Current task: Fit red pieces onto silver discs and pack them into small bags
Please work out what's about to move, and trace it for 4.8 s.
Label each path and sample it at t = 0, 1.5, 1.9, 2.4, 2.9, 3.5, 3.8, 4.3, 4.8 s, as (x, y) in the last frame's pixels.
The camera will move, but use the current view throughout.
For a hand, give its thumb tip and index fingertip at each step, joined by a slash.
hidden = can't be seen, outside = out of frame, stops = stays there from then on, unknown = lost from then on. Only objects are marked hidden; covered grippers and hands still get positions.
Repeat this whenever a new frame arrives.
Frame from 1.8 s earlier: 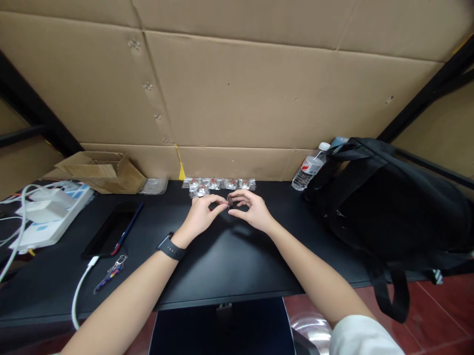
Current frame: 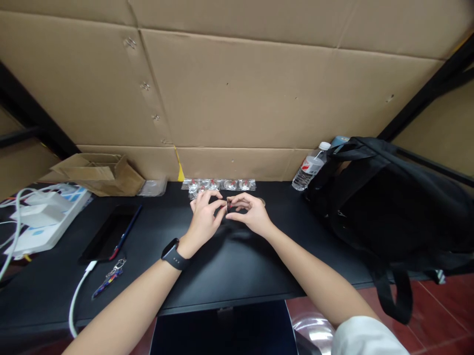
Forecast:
silver disc: (228, 206) (235, 221) stops
silver disc: hidden hidden (258, 202) (259, 202) (230, 202) stops
small red piece: (227, 205) (235, 219) stops
left hand: (225, 206)/(226, 207) (206, 212)/(207, 209) (212, 209)/(212, 212) (219, 205)/(219, 205) (227, 206)/(228, 207) stops
right hand: (227, 218)/(234, 205) (242, 212)/(242, 212) (258, 207)/(254, 202) (258, 207)/(255, 203) (232, 214)/(232, 198) (228, 218)/(230, 202) (230, 210)/(232, 206) (232, 207)/(231, 207) (230, 212)/(234, 204)

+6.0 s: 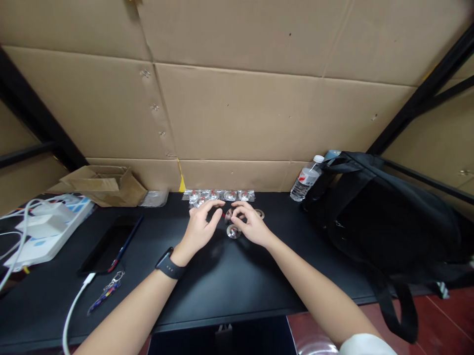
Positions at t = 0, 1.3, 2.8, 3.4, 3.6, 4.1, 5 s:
silver disc: (233, 232) (234, 232) (229, 221) (230, 222) (230, 222) (252, 205) (249, 227)
silver disc: (229, 215) (223, 219) (228, 217) (231, 216) (231, 216) (252, 201) (249, 224)
small red piece: (233, 230) (235, 229) hidden (228, 223) (228, 222) (251, 205) hidden
small clear plastic bag: hidden hidden hidden (159, 197) (175, 201) (224, 212) (230, 220)
left hand: (222, 213)/(227, 209) (220, 218)/(223, 219) (227, 218)/(228, 220) (167, 199)/(161, 196) unknown
right hand: (232, 219)/(232, 221) (237, 228)/(232, 231) (231, 223)/(230, 212) (232, 222)/(231, 213) (233, 222)/(231, 213) (243, 207)/(244, 199) (247, 235)/(246, 229)

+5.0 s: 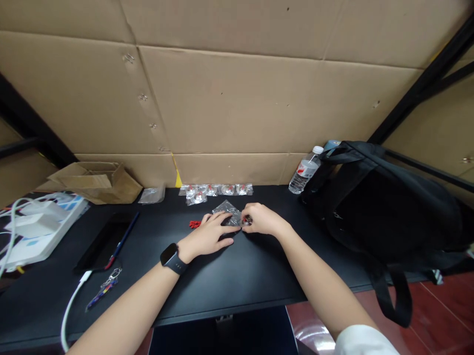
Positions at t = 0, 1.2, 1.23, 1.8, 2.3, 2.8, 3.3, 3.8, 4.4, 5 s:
silver disc: (247, 221) hidden hidden hidden hidden hidden (226, 218) (215, 200) (215, 200) hidden
small clear plastic bag: (228, 214) (227, 222) (227, 222) (227, 218) (230, 214) (227, 217) (227, 219) (214, 199) stops
silver disc: hidden hidden hidden hidden hidden hidden hidden (255, 206) (257, 207) (226, 209)
small red piece: hidden hidden hidden hidden hidden hidden hidden hidden (203, 219) (223, 210)
left hand: (232, 240)/(241, 229) (215, 227)/(228, 223) (214, 227)/(227, 223) (219, 219)/(222, 217) (220, 214)/(225, 211) (221, 221)/(227, 214) (223, 228)/(229, 220) (199, 212)/(204, 208) (204, 217)/(202, 220) (223, 212)/(224, 212)
right hand: (245, 228)/(244, 223) (236, 219)/(231, 213) (238, 216)/(232, 213) (236, 215)/(234, 215) (241, 215)/(233, 213) (234, 219)/(231, 216) (237, 214)/(232, 209) (252, 213)/(248, 204) (257, 213)/(253, 206) (228, 220)/(226, 201)

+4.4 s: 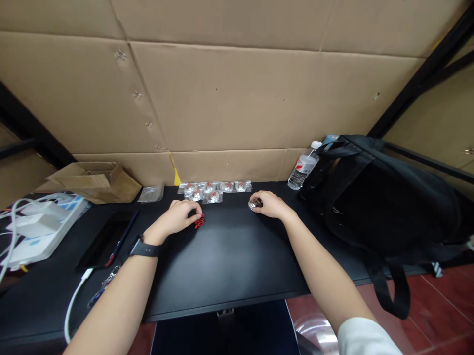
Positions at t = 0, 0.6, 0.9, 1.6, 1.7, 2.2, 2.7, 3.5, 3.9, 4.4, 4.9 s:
silver disc: (255, 203) (223, 206) (220, 206) (223, 209) (225, 214) (230, 224) stops
silver disc: hidden hidden hidden hidden hidden (251, 206) (252, 203) (220, 207) (221, 207) (223, 207) (226, 209)
small red piece: (201, 216) (221, 207) (219, 207) (224, 210) (228, 213) (233, 222) stops
small red piece: hidden hidden hidden hidden hidden (199, 219) (209, 212) (219, 208) (219, 208) (222, 208) (222, 214)
left hand: (202, 215)/(200, 218) (220, 209)/(222, 209) (220, 209)/(220, 210) (218, 210)/(222, 206) (208, 207)/(214, 203) (202, 223)/(203, 224) (210, 212)/(210, 214) (221, 208)/(223, 210) (219, 209)/(222, 210) (219, 208)/(221, 209) (223, 213)/(226, 200)
right hand: (255, 210)/(251, 203) (225, 217)/(224, 198) (222, 220)/(222, 201) (229, 212)/(230, 214) (232, 213)/(234, 215) (246, 214)/(243, 206) (252, 208)/(248, 204) (220, 219)/(223, 205) (220, 219)/(224, 210) (225, 211)/(224, 210) (229, 215)/(228, 215)

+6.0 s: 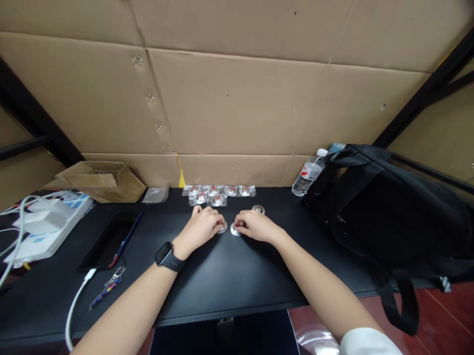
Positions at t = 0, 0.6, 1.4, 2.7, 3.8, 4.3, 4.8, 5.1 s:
silver disc: (236, 229) (236, 226) (228, 216) (236, 206) (256, 206) (253, 227) (250, 226) (247, 223)
silver disc: (222, 227) (225, 223) (226, 212) (236, 201) (253, 203) (253, 224) (249, 222) (246, 220)
small red piece: (237, 226) (238, 224) hidden (234, 204) (254, 205) (253, 227) (249, 224) (246, 221)
small clear plastic bag: hidden hidden hidden (161, 192) (239, 220) (236, 220) stops
left hand: (222, 224)/(224, 229) (222, 219)/(225, 222) (225, 212)/(227, 211) (165, 197)/(160, 190) (236, 242)/(243, 235) (234, 246)/(248, 237) (232, 248)/(246, 239) (232, 249)/(246, 241)
right hand: (239, 228)/(237, 229) (239, 223)/(239, 224) (233, 212)/(233, 206) (241, 205)/(239, 195) (253, 214)/(244, 201) (254, 239)/(251, 228) (248, 237)/(248, 228) (244, 235)/(244, 225)

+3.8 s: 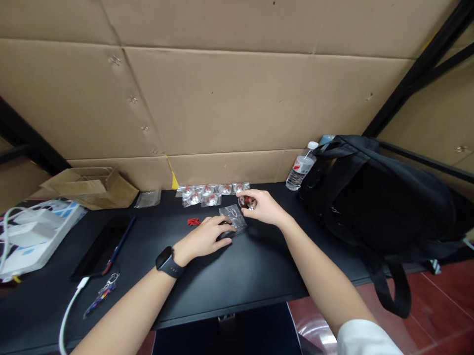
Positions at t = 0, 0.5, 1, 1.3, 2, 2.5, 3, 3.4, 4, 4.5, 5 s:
silver disc: (247, 203) (247, 225) (243, 223) (241, 221) (230, 213) (229, 214) hidden hidden hidden (231, 214) (232, 203)
silver disc: (246, 200) (247, 221) (243, 219) (240, 217) hidden hidden hidden hidden hidden hidden hidden
small red piece: (247, 202) (248, 224) (243, 221) (240, 218) (231, 211) (228, 214) hidden hidden hidden hidden (234, 202)
small clear plastic bag: (233, 218) (230, 218) (229, 218) (229, 220) (232, 221) (234, 224) (227, 210) (232, 217) (233, 219) (231, 214) (232, 203)
left hand: (231, 240)/(237, 232) (229, 244)/(242, 234) (227, 246)/(241, 236) (227, 247)/(240, 238) (227, 247)/(239, 238) (221, 230)/(227, 224) (220, 217)/(217, 210) (223, 219)/(227, 217) (228, 229)/(231, 218) (221, 214)/(224, 216) (217, 218)/(221, 217)
right hand: (246, 211)/(237, 199) (248, 236)/(245, 225) (242, 235)/(242, 226) (238, 233)/(239, 222) (233, 217)/(232, 208) (241, 219)/(236, 214) (237, 216)/(239, 213) (243, 219)/(232, 207) (242, 222)/(235, 218) (234, 217)/(230, 211) (238, 205)/(235, 201)

